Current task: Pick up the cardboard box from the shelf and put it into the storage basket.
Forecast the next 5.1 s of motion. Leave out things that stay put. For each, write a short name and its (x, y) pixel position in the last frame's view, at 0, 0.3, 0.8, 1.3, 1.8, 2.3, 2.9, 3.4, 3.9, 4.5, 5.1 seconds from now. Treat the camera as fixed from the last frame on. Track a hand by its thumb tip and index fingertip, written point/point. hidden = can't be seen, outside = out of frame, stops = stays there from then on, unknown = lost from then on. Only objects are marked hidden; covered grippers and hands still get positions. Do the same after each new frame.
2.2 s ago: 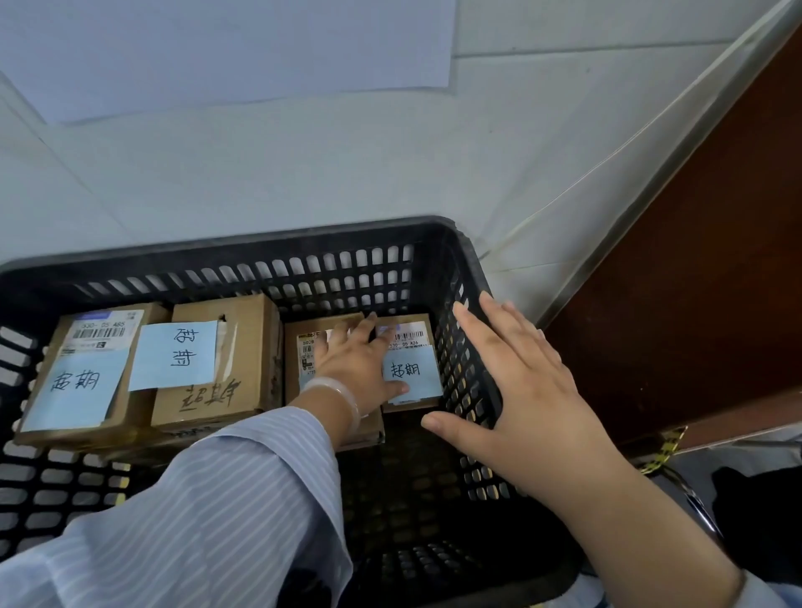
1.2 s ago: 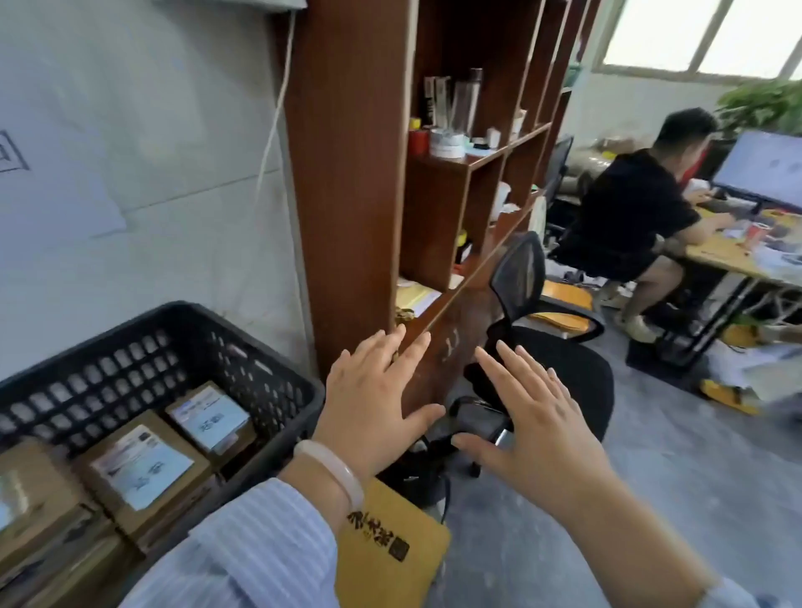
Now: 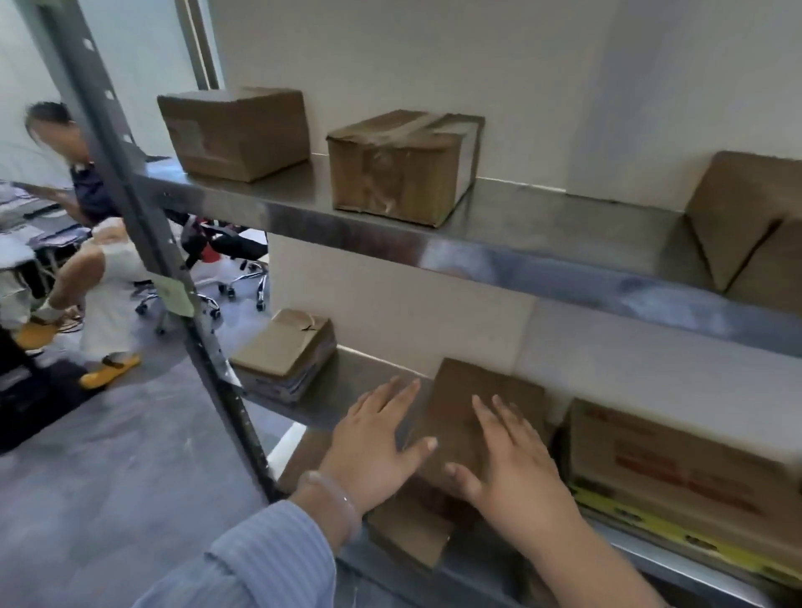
cardboard box with yellow and red tape: (476, 424) (476, 424) (465, 421) (469, 403) (447, 380) (429, 399) (448, 403) (442, 410) (430, 416) stops
left hand: (436, 436)/(419, 371) (458, 439)/(452, 387) (450, 439)/(430, 388) (464, 410)/(450, 374) (461, 381)/(443, 348) (428, 399)/(396, 334) (397, 379)/(403, 359) (400, 408)/(396, 370) (404, 422)/(398, 380) (403, 422)/(399, 385) (466, 414)/(461, 357)
right hand: (447, 455)/(481, 387) (482, 449)/(534, 414) (499, 435)/(513, 420) (493, 397)/(532, 401) (453, 378)/(461, 355) (440, 407)/(439, 373) (472, 427)/(511, 389) (448, 441)/(496, 401) (434, 452)/(480, 408) (433, 449)/(481, 410) (489, 452)/(535, 421)

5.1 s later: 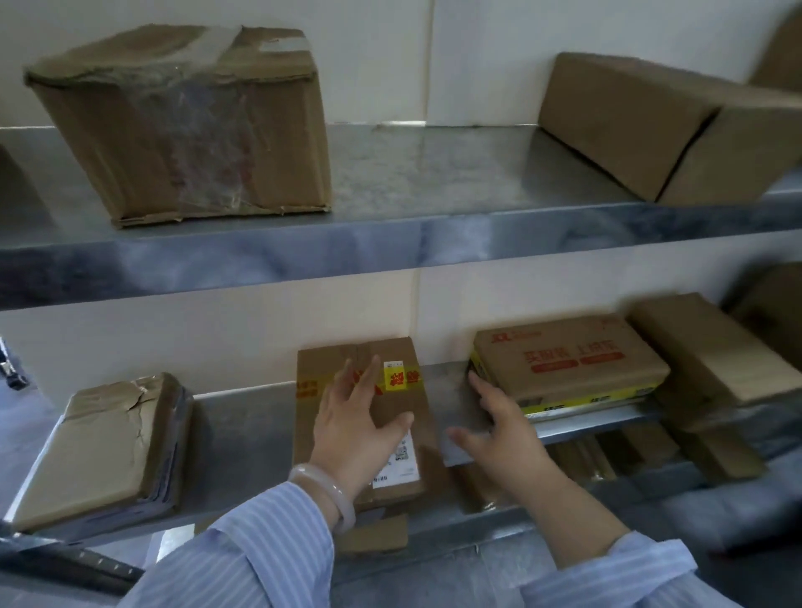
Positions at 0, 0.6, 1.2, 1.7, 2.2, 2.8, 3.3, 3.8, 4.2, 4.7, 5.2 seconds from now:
flat red-printed JD box with green note: (568, 365) (556, 364) (560, 359) (563, 364) (566, 369) (573, 364) (570, 353) (574, 348) (582, 341) (657, 360) outside
left hand: (412, 407)/(375, 348) (552, 377)/(516, 339) (549, 357)/(492, 333) (549, 340)/(485, 339) (531, 375)/(492, 342) (530, 352)/(519, 342) (537, 358)/(501, 337) (554, 355)/(510, 315) (565, 347)/(519, 311) (626, 348)/(594, 293) outside
right hand: (445, 430)/(467, 374) (610, 357)/(628, 325) (642, 346)/(648, 325) (677, 319)/(673, 330) (677, 343)/(679, 338) (688, 346)/(684, 327) (679, 352)/(690, 321) (667, 356)/(675, 308) (669, 350)/(680, 301) (770, 407)/outside unknown

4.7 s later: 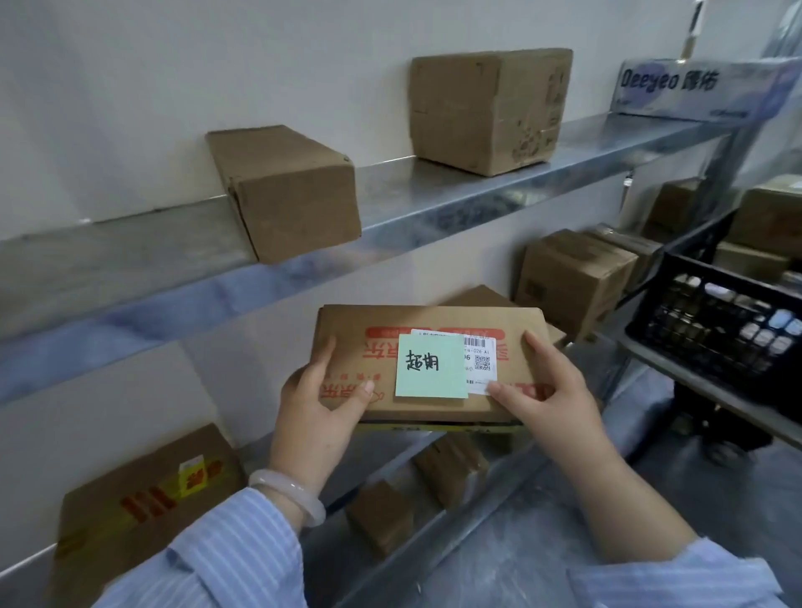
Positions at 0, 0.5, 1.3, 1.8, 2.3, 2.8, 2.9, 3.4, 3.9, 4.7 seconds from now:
flat red-printed JD box with green note: (429, 366) outside hidden hidden hidden hidden hidden hidden hidden hidden
left hand: (366, 375)/(332, 332) (742, 564)/(705, 433) unknown
right hand: (484, 386)/(521, 332) outside unknown

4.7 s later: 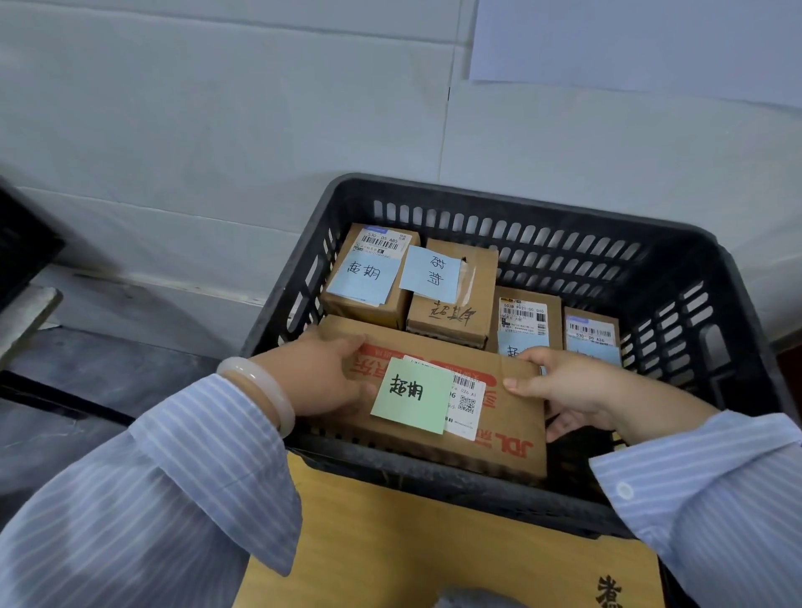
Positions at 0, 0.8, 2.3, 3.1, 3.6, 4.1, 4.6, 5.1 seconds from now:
flat red-printed JD box with green note: (430, 396) (415, 417) outside hidden hidden hidden hidden hidden
left hand: (377, 382)/(369, 328) (396, 366)/(407, 309) outside unknown
right hand: (502, 386)/(504, 369) (480, 408)/(496, 384) outside unknown

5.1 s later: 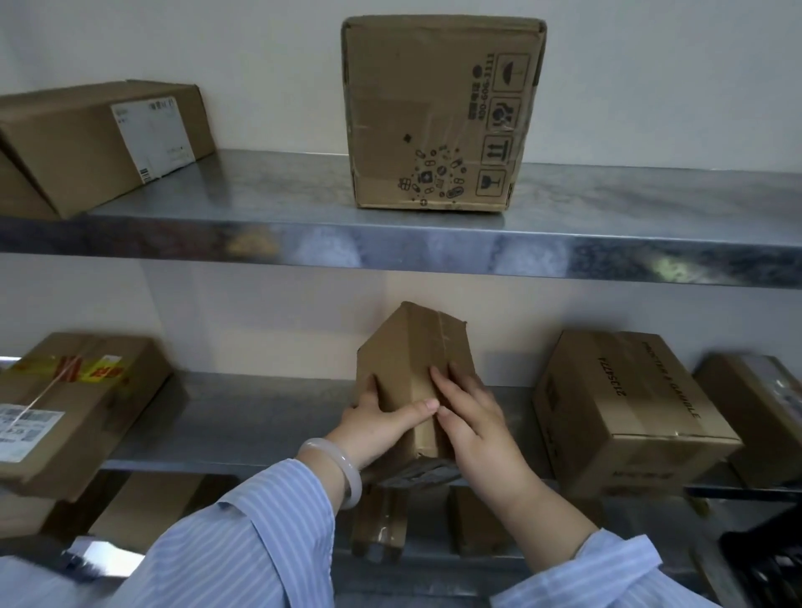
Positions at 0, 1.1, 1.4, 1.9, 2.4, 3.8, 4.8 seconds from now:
small plain cardboard box with green note: (414, 391) (407, 390) (398, 389) (297, 398) outside hidden hidden
left hand: (441, 396)/(379, 372) (419, 414)/(365, 358) (370, 401)/(357, 369) (254, 420)/(218, 377) outside unknown
right hand: (439, 402)/(430, 366) (417, 401)/(408, 370) (430, 400)/(443, 355) (316, 413)/(328, 353) outside unknown

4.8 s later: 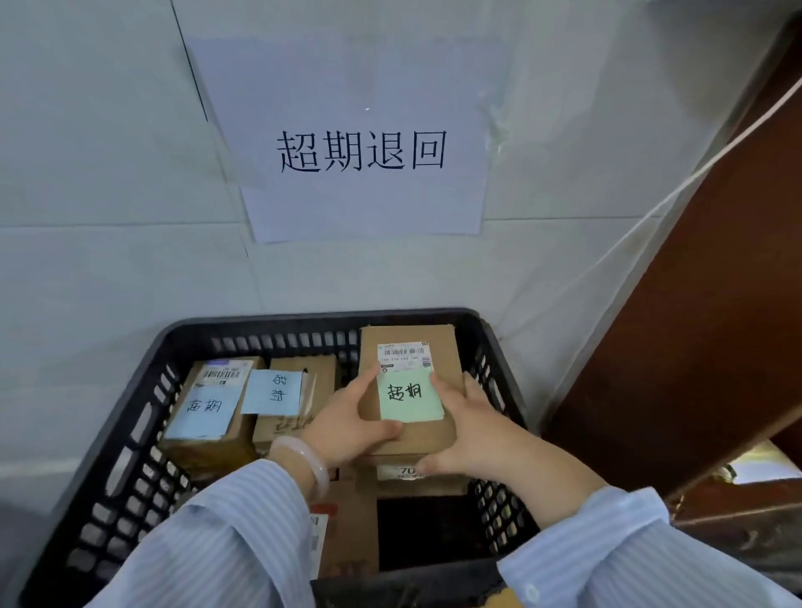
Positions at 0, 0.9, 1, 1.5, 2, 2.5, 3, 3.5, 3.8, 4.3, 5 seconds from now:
small plain cardboard box with green note: (411, 395) (389, 405) (389, 405) (389, 405) hidden hidden hidden hidden hidden hidden hidden
left hand: (403, 426)/(379, 359) (406, 427)/(384, 360) (426, 434)/(408, 358) outside/(705, 525) unknown
right hand: (413, 471)/(434, 366) (421, 465)/(438, 370) (436, 473)/(455, 371) outside unknown

